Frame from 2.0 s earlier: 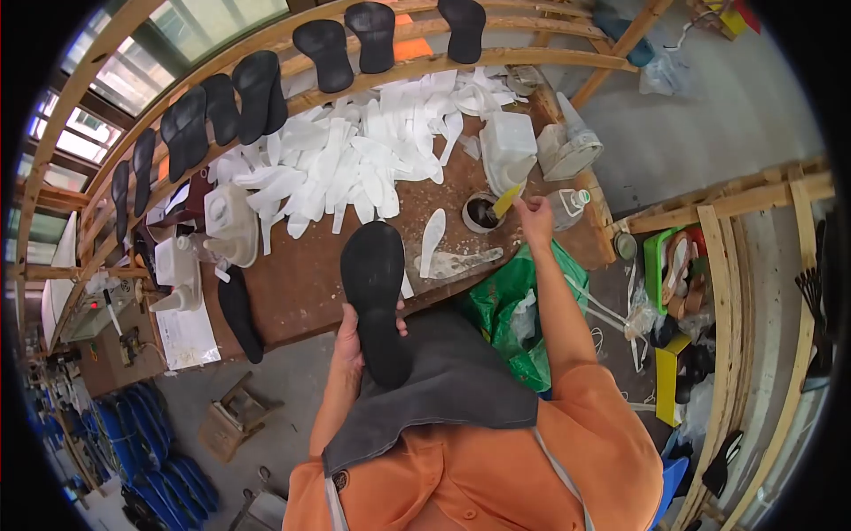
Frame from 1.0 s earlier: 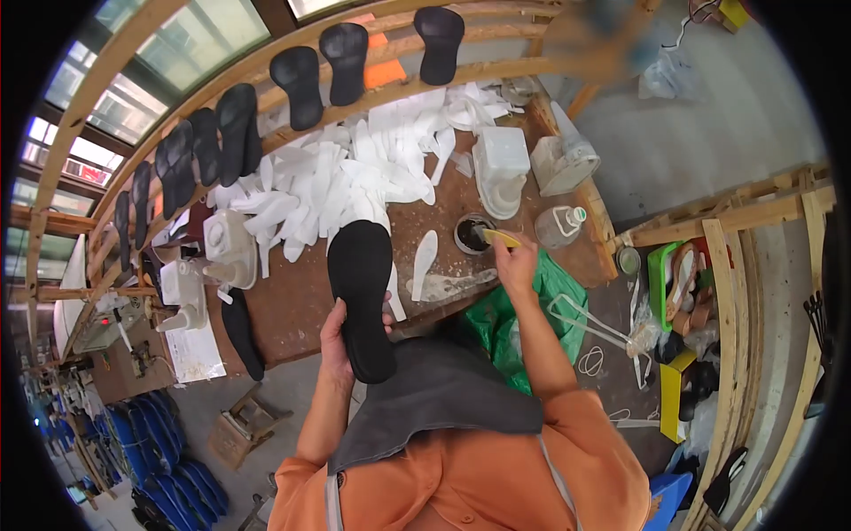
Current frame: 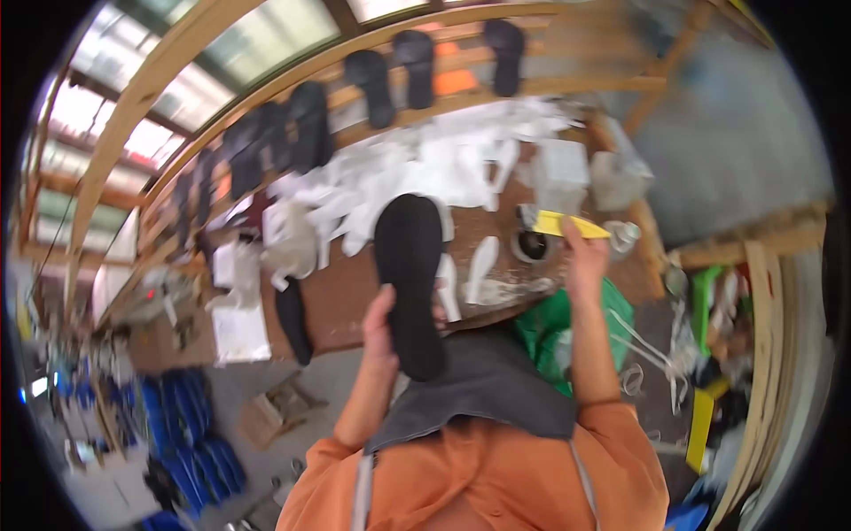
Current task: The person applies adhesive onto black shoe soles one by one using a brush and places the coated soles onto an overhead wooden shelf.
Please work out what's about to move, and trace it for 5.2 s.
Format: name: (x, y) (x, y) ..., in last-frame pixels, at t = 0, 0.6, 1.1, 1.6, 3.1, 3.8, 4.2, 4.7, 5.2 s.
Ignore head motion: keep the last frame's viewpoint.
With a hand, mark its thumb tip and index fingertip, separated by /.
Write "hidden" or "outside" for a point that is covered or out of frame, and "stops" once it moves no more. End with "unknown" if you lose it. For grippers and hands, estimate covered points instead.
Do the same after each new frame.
yellow-handled glue brush: (561, 224) (514, 167) (493, 211) (425, 331) (463, 408) (411, 357) (404, 262) (410, 170) (436, 96)
stack of black shoe soles: (412, 284) (410, 291) (423, 287) (410, 280) (327, 299) (295, 298) (310, 310) (306, 308) (285, 259)
black shoe sole: hidden (415, 294) (429, 288) (417, 281) (331, 299) (302, 297) (322, 311) (319, 312) (294, 271)
left hand: (383, 289)/(428, 280) (381, 326)/(438, 291) (400, 342)/(451, 295) (324, 317)/(401, 283) (279, 288)/(318, 252) (251, 311)/(274, 261) (265, 335)/(286, 284) (267, 321)/(317, 281) (242, 261)/(298, 236)
right hand: (567, 222)/(564, 222) (521, 173)/(524, 154) (497, 227)/(497, 203) (435, 340)/(418, 344) (474, 411)/(471, 416) (419, 349)/(410, 330) (422, 238)/(413, 219) (439, 122)/(433, 116) (494, 54)/(490, 39)

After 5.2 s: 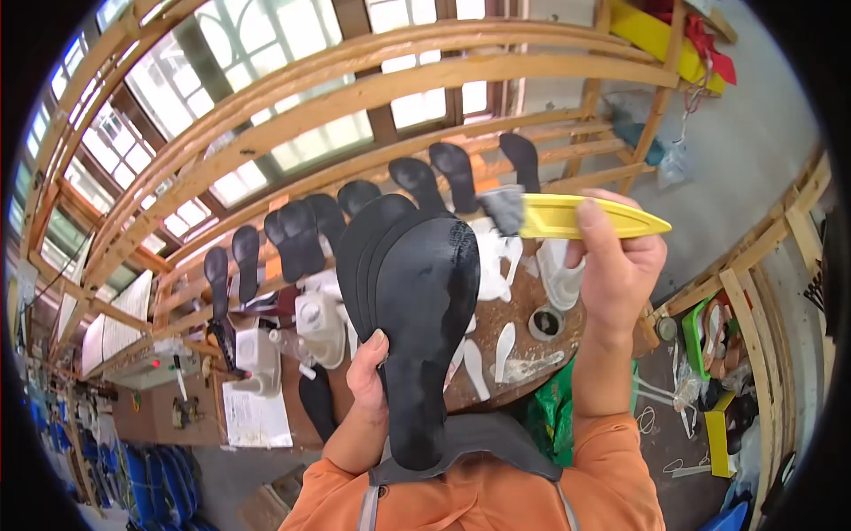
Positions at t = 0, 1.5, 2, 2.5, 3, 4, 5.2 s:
yellow-handled glue brush: (572, 216) (537, 259) (557, 244) (600, 214) (534, 285) (550, 403) (582, 340)
stack of black shoe soles: (412, 325) (488, 311) (502, 305) (515, 304) (506, 311) (476, 310) (442, 316)
black shoe sole: hidden (488, 324) (498, 324) (509, 322) (510, 318) (476, 306) (441, 317)
left hand: (371, 326)/(421, 307) (473, 313)/(499, 307) (484, 324)/(515, 307) (501, 333)/(528, 309) (457, 334)/(498, 308) (447, 310)/(480, 284) (403, 318)/(424, 279)
right hand: (602, 200)/(594, 190) (546, 254)/(540, 243) (571, 227)/(565, 219) (605, 217)/(599, 206) (532, 328)/(531, 315) (569, 409)/(566, 399) (597, 335)/(587, 318)

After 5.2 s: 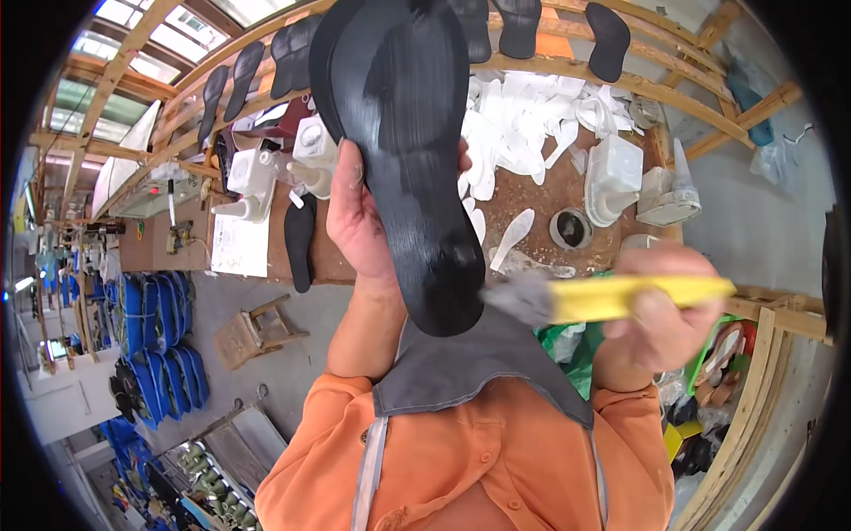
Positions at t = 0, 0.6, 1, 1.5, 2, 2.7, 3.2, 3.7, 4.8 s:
yellow-handled glue brush: (605, 297) (538, 192) (644, 50) (766, 69) (801, 239) (562, 116) (584, 131) (681, 130) (492, 258)
stack of black shoe soles: (410, 159) (389, 181) (410, 187) (456, 125) hidden (436, 192) (433, 214) (458, 195) (442, 154)
black shoe sole: (416, 163) (398, 191) (419, 202) (461, 148) hidden hidden hidden hidden hidden
left hand: (341, 147)/(403, 102) (318, 197)/(372, 148) (332, 204)/(430, 166) (371, 122)/(475, 97) unknown
right hand: (632, 305)/(632, 266) (590, 137)/(581, 113) (672, 44)/(667, 31) unknown

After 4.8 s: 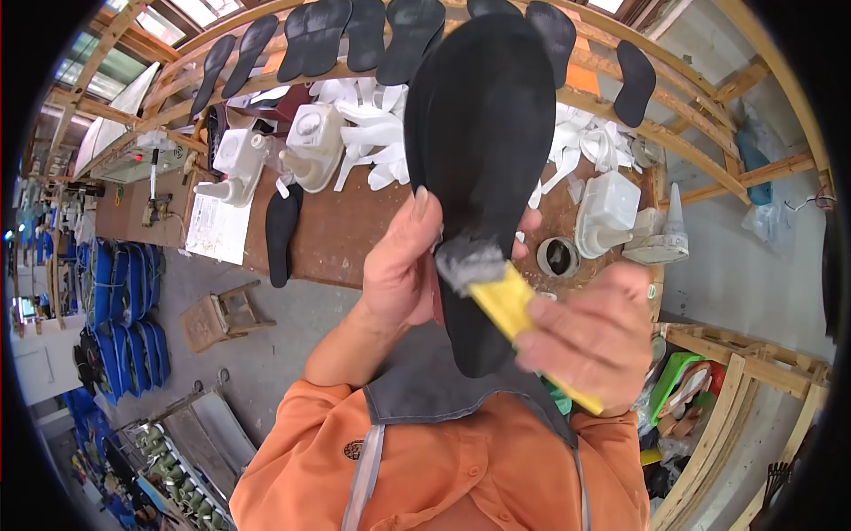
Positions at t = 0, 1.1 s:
yellow-handled glue brush: (516, 313) (553, 386)
stack of black shoe soles: (479, 192) (429, 185)
left hand: (395, 182)/(490, 156) (339, 140)/(435, 91)
right hand: (516, 358)/(503, 365) (554, 388)/(555, 388)

